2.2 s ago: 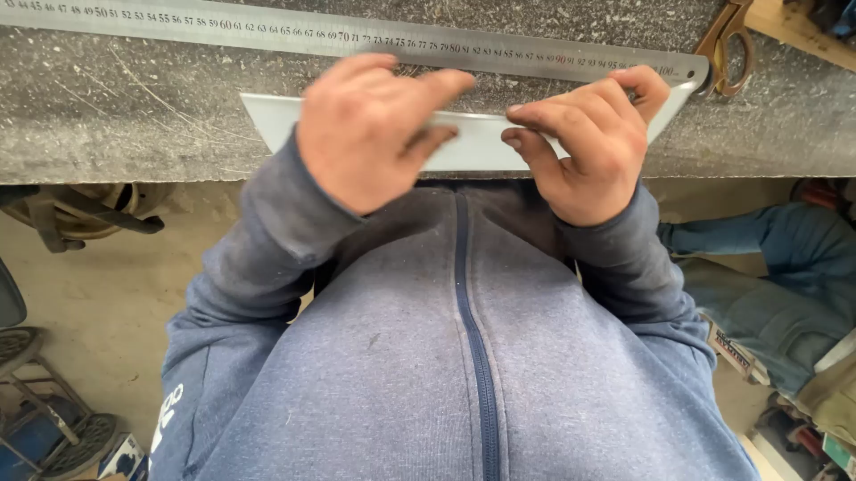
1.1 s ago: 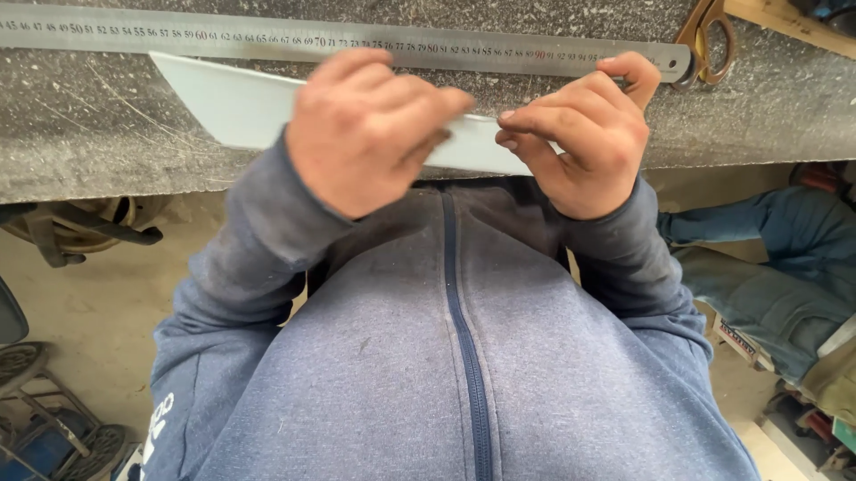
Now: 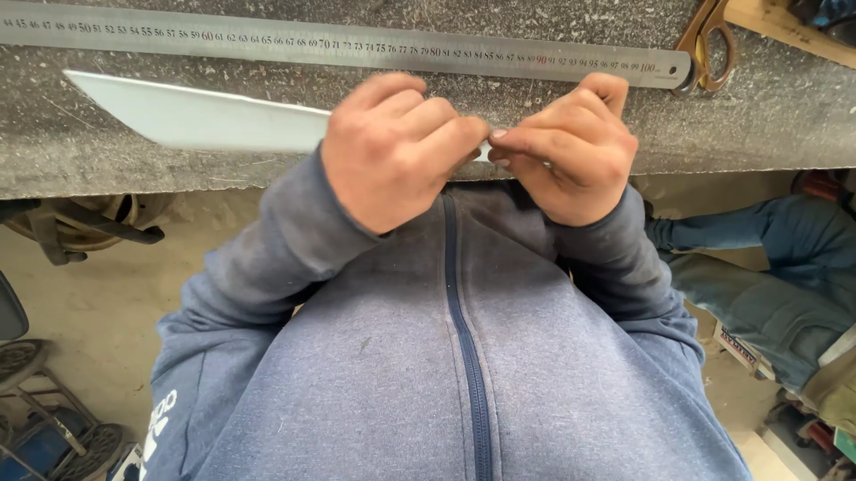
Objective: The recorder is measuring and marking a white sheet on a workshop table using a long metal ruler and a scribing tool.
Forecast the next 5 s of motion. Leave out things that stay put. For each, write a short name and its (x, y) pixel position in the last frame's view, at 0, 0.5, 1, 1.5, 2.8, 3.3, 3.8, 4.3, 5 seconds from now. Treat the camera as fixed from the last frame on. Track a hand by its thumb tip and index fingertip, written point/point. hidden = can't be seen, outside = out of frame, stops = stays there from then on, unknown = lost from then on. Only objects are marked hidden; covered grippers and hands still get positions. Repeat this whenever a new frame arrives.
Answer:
white sheet with folded edges: (308, 130) (290, 128) (281, 108) (266, 111) outside outside stops
flat white rectangular sheet: hidden hidden hidden hidden outside outside outside (202, 160) (245, 147)
long metal ruler: (328, 44) (328, 44) (328, 44) (328, 44) (328, 44) (282, 60) (332, 48) (340, 52) (358, 79)
left hand: (450, 141)/(465, 131) (450, 152)/(455, 151) (424, 130)/(431, 127) (451, 145)/(461, 127) (236, 68)/(165, 10) unknown
right hand: (505, 146)/(502, 133) (483, 139)/(506, 137) (508, 130)/(520, 121) (501, 128)/(530, 134) outside (512, 105)/(538, 46) (517, 108)/(528, 46) (503, 121)/(510, 56) (490, 136)/(486, 90)

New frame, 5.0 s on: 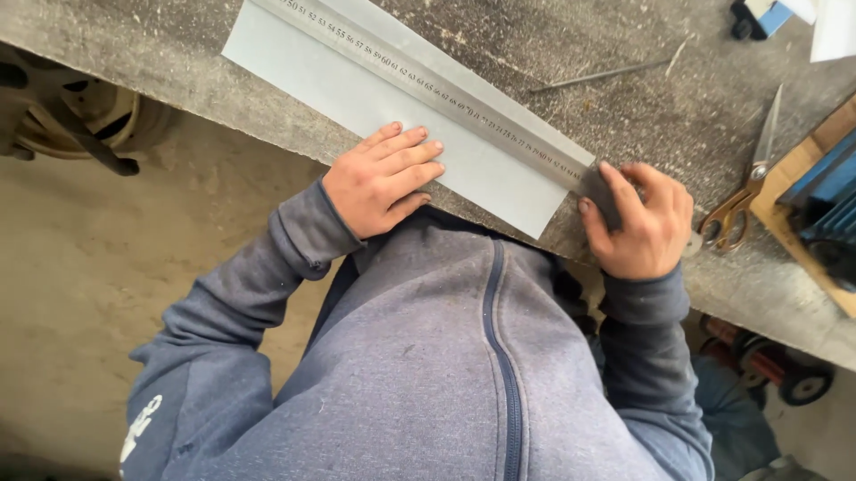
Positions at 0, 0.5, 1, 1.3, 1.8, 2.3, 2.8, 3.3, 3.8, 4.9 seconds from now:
flat white rectangular sheet: (405, 115) (423, 119) (425, 128) stops
long metal ruler: (461, 107) (422, 103) (433, 105) (432, 106) (429, 110) (428, 110) (424, 114) (422, 114) (420, 116) (448, 129)
left hand: (423, 196)/(439, 165) (344, 67)/(313, 32) (359, 59)/(313, 15) (348, 87)/(315, 18) (355, 75)/outside (349, 70)/outside (349, 67)/outside (345, 68)/outside (343, 65)/outside (345, 80)/(307, 4)
right hand: (584, 201)/(604, 166) (503, 216)/(532, 163) (504, 218)/(534, 164) (511, 222)/(527, 169) (506, 224)/(525, 170) (500, 224)/(531, 172) (500, 224)/(533, 175) (499, 222)/(534, 174) (535, 232)/(596, 181) (534, 232)/(588, 189)

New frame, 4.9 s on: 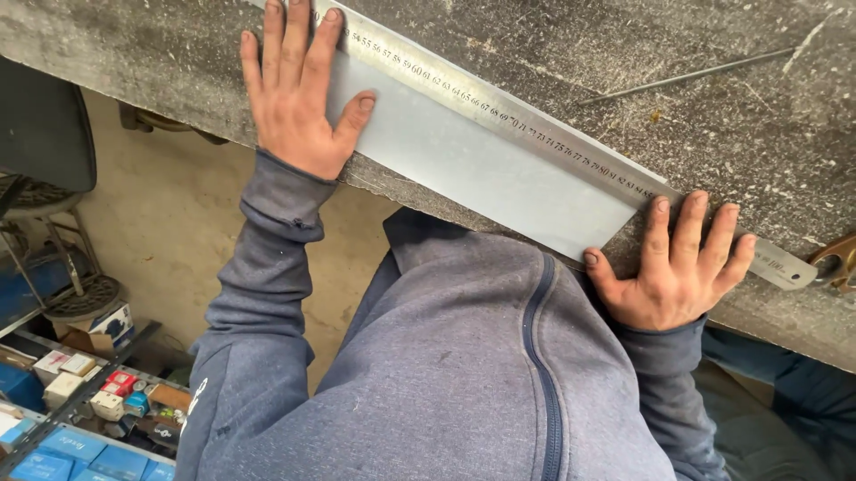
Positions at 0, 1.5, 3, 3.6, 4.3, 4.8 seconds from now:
long metal ruler: (502, 118) (514, 104) (513, 114) (508, 111) (509, 110) (500, 112)
thin metal scribing rod: (695, 73) (695, 73) (695, 73) (695, 73) (695, 73) (673, 92)
left hand: (374, 91)/(330, 15) (383, 77)/outside (388, 91)/(343, 13) (387, 98)/(346, 22) (392, 89)/(350, 14) (385, 90)/(345, 15)
right hand: (590, 247)/(663, 197) (700, 229)/(714, 211) (708, 241)/(714, 222) (707, 239)/(714, 220) (749, 220)/(781, 178) (717, 97)/(722, 87)

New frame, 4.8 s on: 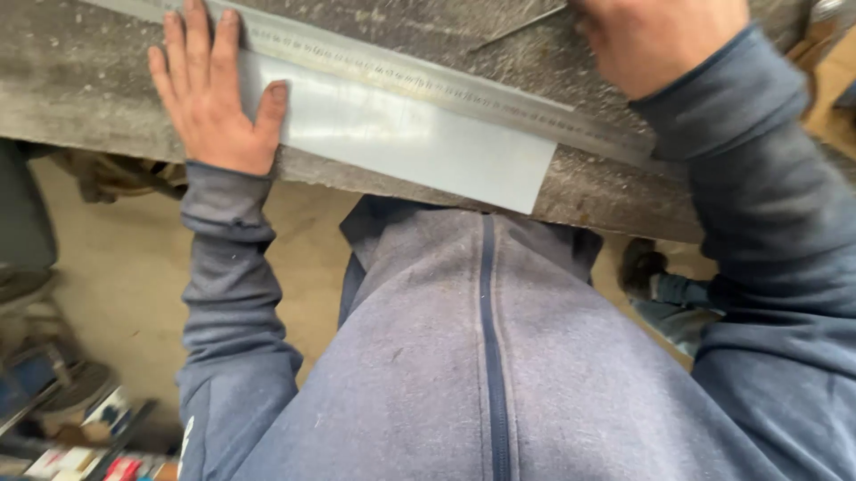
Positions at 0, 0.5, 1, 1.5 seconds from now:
long metal ruler: (408, 80) (408, 80) (423, 90) (431, 111)
thin metal scribing rod: (546, 16) (619, 111) (682, 192) (635, 186)
left hand: (287, 81)/(228, 14) (277, 78)/(219, 5) (293, 88)/outside (307, 110)/(220, 23)

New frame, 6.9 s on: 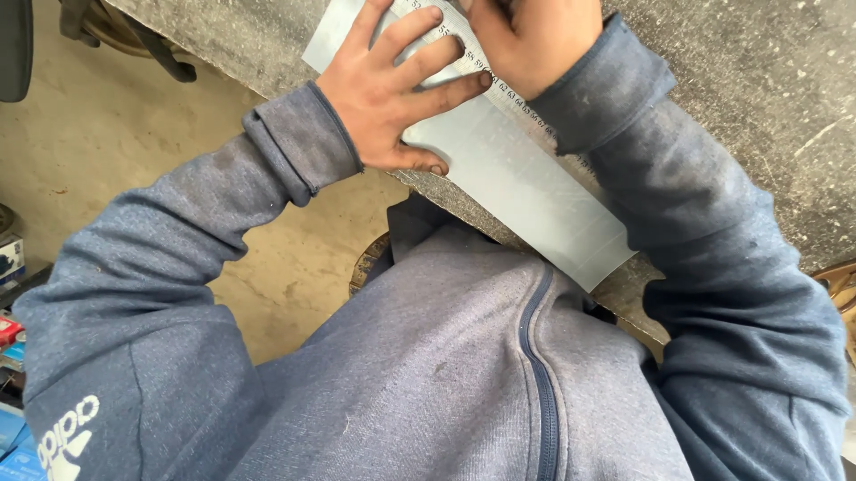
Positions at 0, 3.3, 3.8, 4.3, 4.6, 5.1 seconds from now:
thin metal scribing rod: hidden hidden hidden (627, 119) (646, 124) (733, 180)
left hand: (437, 170)/(468, 82) (554, 216)/(603, 162) (582, 239)/(618, 162) (593, 247)/(634, 189) (593, 243)/(637, 186) (587, 234)/(638, 185)

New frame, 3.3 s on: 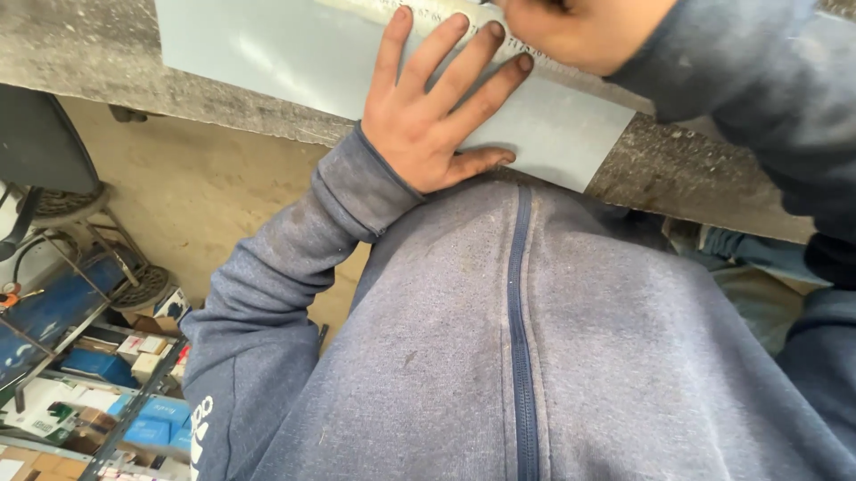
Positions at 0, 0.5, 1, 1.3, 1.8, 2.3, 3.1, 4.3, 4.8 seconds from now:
thin metal scribing rod: hidden hidden outside outside outside outside (805, 18) hidden hidden
left hand: (495, 152)/(512, 65) (528, 168)/(526, 57) (558, 167)/(576, 75) (554, 163)/(576, 70) (545, 155)/(572, 71) (573, 159)/(624, 83) (573, 155)/(617, 83) unknown

